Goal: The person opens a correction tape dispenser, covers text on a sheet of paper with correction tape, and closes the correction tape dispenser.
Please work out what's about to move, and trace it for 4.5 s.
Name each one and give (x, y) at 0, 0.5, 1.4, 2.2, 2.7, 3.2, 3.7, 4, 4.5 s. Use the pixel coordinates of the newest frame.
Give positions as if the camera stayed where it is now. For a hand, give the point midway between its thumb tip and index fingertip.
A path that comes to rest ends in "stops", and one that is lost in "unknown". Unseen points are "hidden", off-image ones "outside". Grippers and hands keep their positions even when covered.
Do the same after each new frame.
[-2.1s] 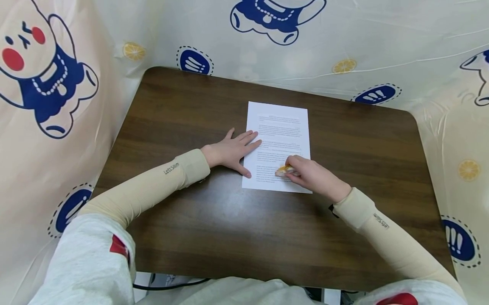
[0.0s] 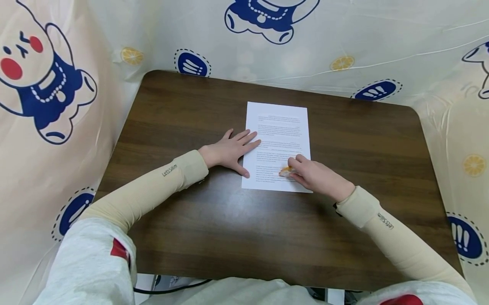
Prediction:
orange correction tape dispenser: (289, 171) (291, 171) (295, 172) (296, 171) (298, 172) (302, 172) (303, 172) (304, 173) (308, 172)
right hand: (284, 174) (288, 174) (292, 175) (293, 173) (295, 173) (299, 174) (301, 174) (302, 174) (305, 175)

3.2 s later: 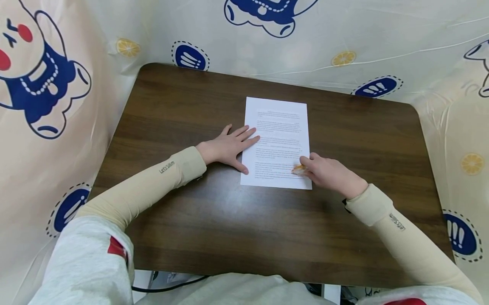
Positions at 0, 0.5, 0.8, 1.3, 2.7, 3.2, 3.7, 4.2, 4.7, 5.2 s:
right hand: (298, 171) (300, 172) (301, 171) (304, 172) (292, 174) (286, 172) (287, 173) (291, 172) (294, 173) (299, 173)

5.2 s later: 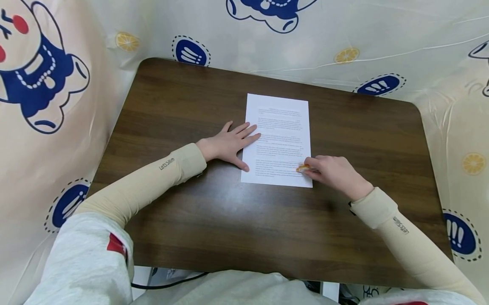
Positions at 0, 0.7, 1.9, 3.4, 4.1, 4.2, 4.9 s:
orange correction tape dispenser: (306, 169) (312, 169) (288, 170) (276, 172) (280, 173) (282, 172) (287, 173)
right hand: (300, 172) (307, 173) (282, 173) (272, 176) (278, 176) (279, 176) (284, 177)

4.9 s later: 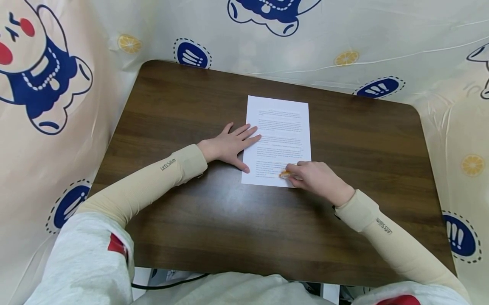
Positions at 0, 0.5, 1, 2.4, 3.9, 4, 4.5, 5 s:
orange correction tape dispenser: (287, 175) (291, 175) (296, 175) (312, 176) (310, 176) (307, 177) (283, 177) (267, 174)
right hand: (284, 178) (287, 178) (292, 179) (308, 180) (305, 180) (302, 181) (278, 180) (263, 178)

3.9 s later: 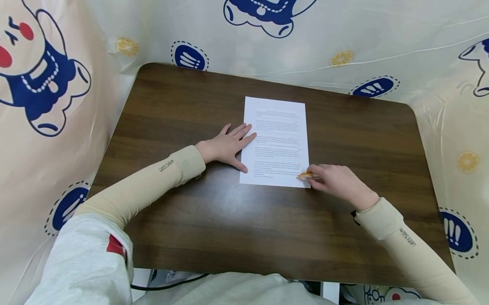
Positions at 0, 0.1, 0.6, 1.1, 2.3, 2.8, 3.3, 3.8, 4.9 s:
orange correction tape dispenser: (307, 175) (304, 176) (281, 176) (265, 173) (263, 174) (260, 174) (260, 174) (263, 175) (272, 176)
right hand: (303, 179) (299, 180) (276, 179) (260, 177) (259, 177) (257, 178) (257, 177) (261, 177) (269, 179)

